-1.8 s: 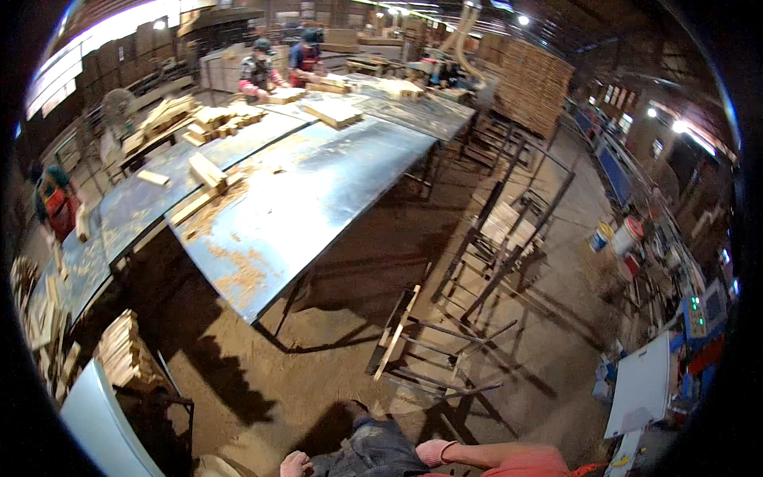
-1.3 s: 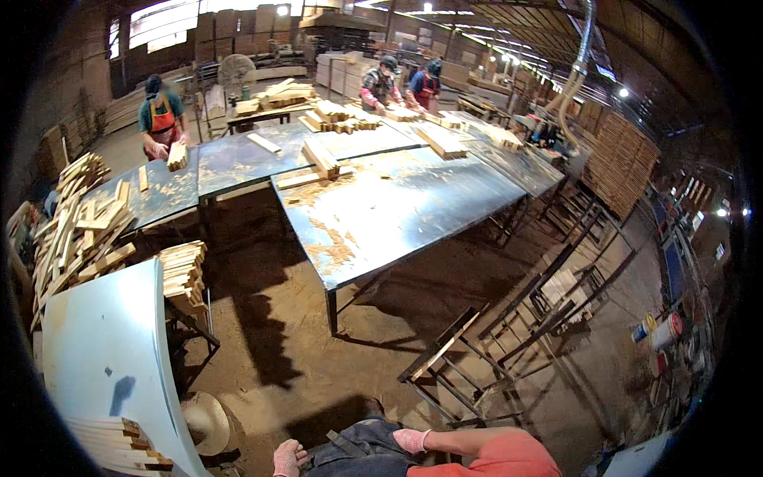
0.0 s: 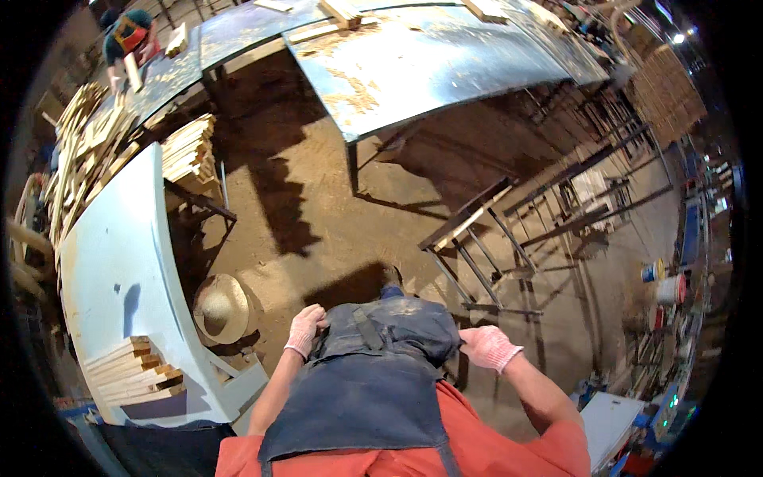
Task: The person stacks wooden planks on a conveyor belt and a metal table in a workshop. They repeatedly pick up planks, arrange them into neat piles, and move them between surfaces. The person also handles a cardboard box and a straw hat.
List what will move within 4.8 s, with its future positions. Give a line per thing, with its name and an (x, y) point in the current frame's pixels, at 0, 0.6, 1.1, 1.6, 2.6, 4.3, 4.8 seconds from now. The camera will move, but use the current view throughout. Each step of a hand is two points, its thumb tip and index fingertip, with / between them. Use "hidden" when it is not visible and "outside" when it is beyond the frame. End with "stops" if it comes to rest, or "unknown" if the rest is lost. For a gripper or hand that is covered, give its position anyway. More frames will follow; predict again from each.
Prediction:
dark smartphone: hidden (394, 266) (326, 300) (322, 285) (322, 277) hidden hidden
left hand: (322, 308)/(322, 310) (327, 261)/(335, 259) (311, 254)/(311, 250) (307, 238)/(316, 231) (282, 226)/(312, 226) (455, 329)/(453, 333) (567, 340)/(561, 344)
right hand: (464, 347)/(455, 337) (411, 281)/(413, 268) (318, 297)/(312, 279) (320, 279)/(312, 255) (326, 266)/(314, 264) (482, 408)/(480, 394) (514, 410)/(509, 411)

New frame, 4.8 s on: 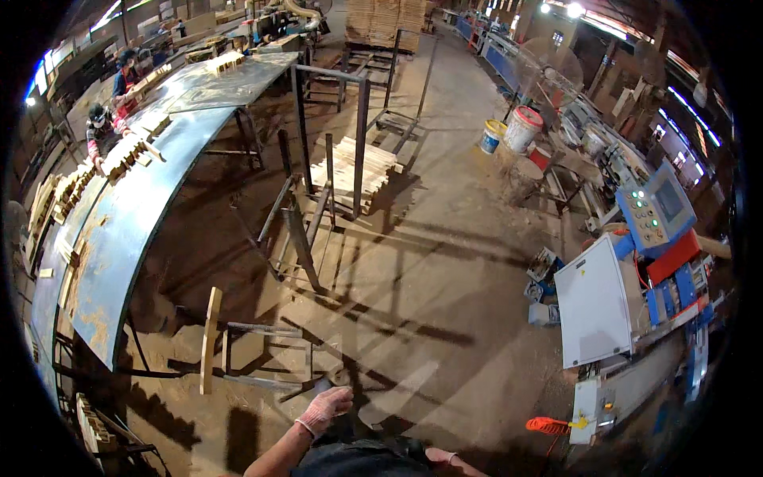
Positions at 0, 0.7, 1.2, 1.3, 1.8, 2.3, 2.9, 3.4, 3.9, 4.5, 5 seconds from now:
bundle of knotty wooden slats: (361, 161) (361, 161) (361, 161) (361, 161) (361, 161) (361, 161) (366, 159) (366, 156) (363, 150) (348, 169) (344, 188)
left hand: (343, 391)/(350, 393) (419, 208)/(421, 217) (424, 149)/(425, 156) (419, 144)/(421, 150) (407, 140)/(407, 146) (394, 174)/(394, 179) (396, 179)/(396, 181) (392, 169)/(390, 181) (368, 155)/(358, 166) (341, 176)/(340, 185) (326, 199)/(332, 207)
right hand: (419, 446)/(420, 446) (480, 318)/(479, 323) (472, 166)/(473, 165) (454, 149)/(457, 146) (414, 133)/(414, 137) (391, 145)/(392, 147) (383, 152)/(385, 153) (379, 145)/(381, 149) (374, 141)/(375, 146) (360, 158)/(360, 160) (361, 170)/(360, 176)

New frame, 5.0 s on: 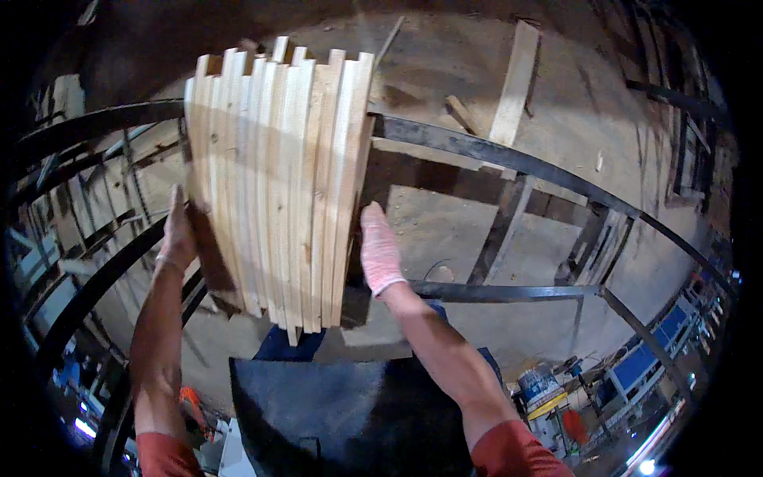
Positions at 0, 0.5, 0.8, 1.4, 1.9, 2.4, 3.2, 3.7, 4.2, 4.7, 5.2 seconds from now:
bundle of knotty wooden slats: (277, 191) (290, 186) (345, 195) (335, 201) (438, 410) outside outside (107, 443) (60, 383) hidden hidden
bundle of pale wooden slats: (217, 280) (245, 294) (344, 221) (332, 234) outside hidden outside hidden hidden hidden hidden
left hand: (180, 187)/(204, 190) (205, 205)/(226, 201) (248, 206)/(261, 203) (240, 191)/(264, 192) (153, 438)/(235, 394) unknown
right hand: (367, 217)/(368, 204) (391, 192)/(363, 198) (430, 211)/(409, 206) (435, 211)/(411, 206) (496, 378)/(459, 355) outside outside (82, 414)/(89, 412) unknown

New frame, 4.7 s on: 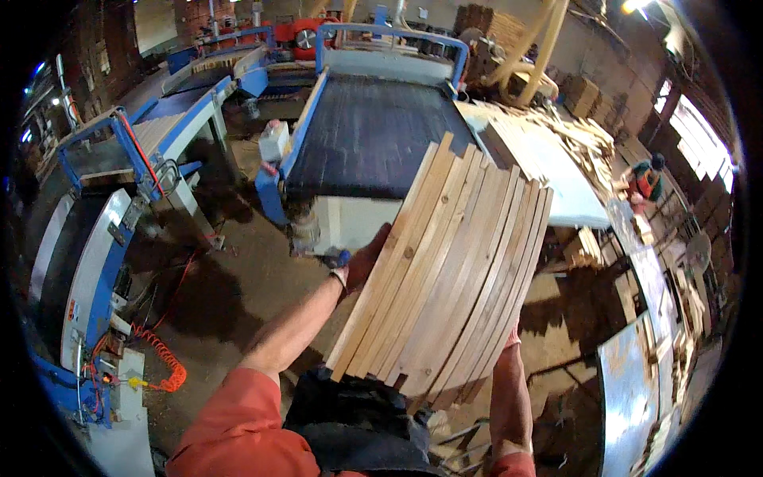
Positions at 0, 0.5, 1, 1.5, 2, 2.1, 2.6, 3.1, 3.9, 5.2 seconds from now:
bundle of knotty wooden slats: (444, 272) (395, 178) (360, 156) (341, 155) (341, 152) (339, 150) (380, 134) (430, 176) (396, 158) (396, 158)
bundle of pale wooden slats: (444, 293) (395, 184) (361, 158) (340, 158) (315, 150) stops
small stack of wooden slats: (515, 145) (515, 145) (515, 145) (515, 145) (515, 145) (515, 145) (515, 145) (515, 145) (511, 163) (460, 124)
left hand: (389, 229)/(412, 240) (351, 134)/(361, 136) (320, 122)/(322, 134) (314, 104)/(313, 114) (317, 110)/(316, 115) (317, 109)/(316, 111) (374, 94)/(366, 91) (419, 147)/(401, 140) (458, 158)/(453, 144) (278, 147)/(257, 135)
right hand: (512, 291)/(493, 285) (455, 157)/(440, 158) (401, 122)/(388, 126) (380, 129)/(380, 139) (368, 117)/(379, 130) (367, 114)/(376, 126) (417, 112)/(417, 118) (462, 149)/(463, 154) (523, 150)/(531, 165) (475, 142)/(472, 145)

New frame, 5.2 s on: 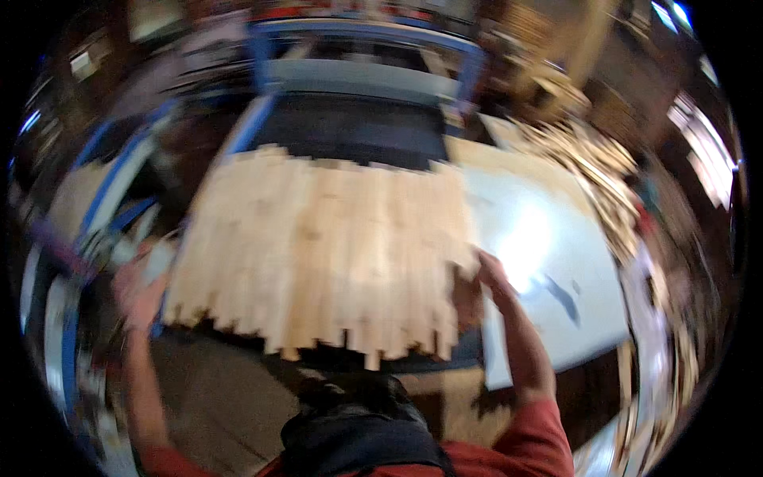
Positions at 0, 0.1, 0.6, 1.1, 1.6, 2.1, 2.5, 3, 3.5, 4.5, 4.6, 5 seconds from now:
small stack of wooden slats: (451, 244) (447, 253) (469, 236) (469, 236) (469, 236) (469, 236) (469, 236) hidden hidden hidden hidden hidden
left hand: (169, 269)/(146, 247) (151, 267)/(132, 248) (302, 387)/(334, 403) outside outside outside (590, 457)/(590, 467) (578, 414)/(572, 413) (594, 387)/(585, 371) (521, 466)/(512, 464) (520, 468)/(510, 466) outside
right hand: (475, 256)/(471, 254) (465, 242)/(460, 247) (392, 410)/(396, 396) (434, 475)/(427, 467) outside outside (581, 462)/(577, 459) (592, 401)/(586, 406) (611, 336)/(606, 334) (549, 475)/outside outside outside

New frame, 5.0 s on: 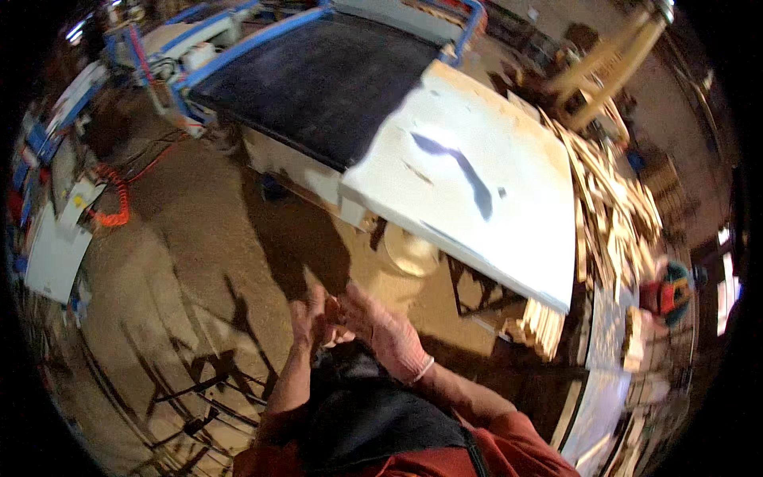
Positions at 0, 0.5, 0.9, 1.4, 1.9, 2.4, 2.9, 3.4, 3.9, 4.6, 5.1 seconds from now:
straw hat: (409, 248) (409, 248) (409, 248) (409, 248) (409, 248) (409, 248) (409, 248) (409, 248) (409, 248) (411, 231) (367, 267)
brown cardboard piece: hidden hidden hidden hidden hidden hidden hidden hidden hidden (391, 246) (316, 303)
left hand: (322, 286)/(336, 309) (300, 289)/(313, 301) (329, 286)/(340, 304) (379, 294)/(367, 303) (271, 230)/(269, 248) (401, 221)/(379, 219) (335, 279)/(337, 282) (362, 335)/(362, 339) (386, 284)/(385, 284) (396, 260)/(397, 258) (342, 299)/(344, 297)
right hand: (378, 302)/(351, 286) (343, 301)/(318, 289) (384, 294)/(355, 277) (368, 308)/(363, 307) (325, 311)/(316, 284) (387, 264)/(379, 237) (444, 209)/(417, 216) (397, 303)/(405, 292) (414, 284)/(431, 267) (430, 264)/(436, 256) (384, 258)/(392, 255)

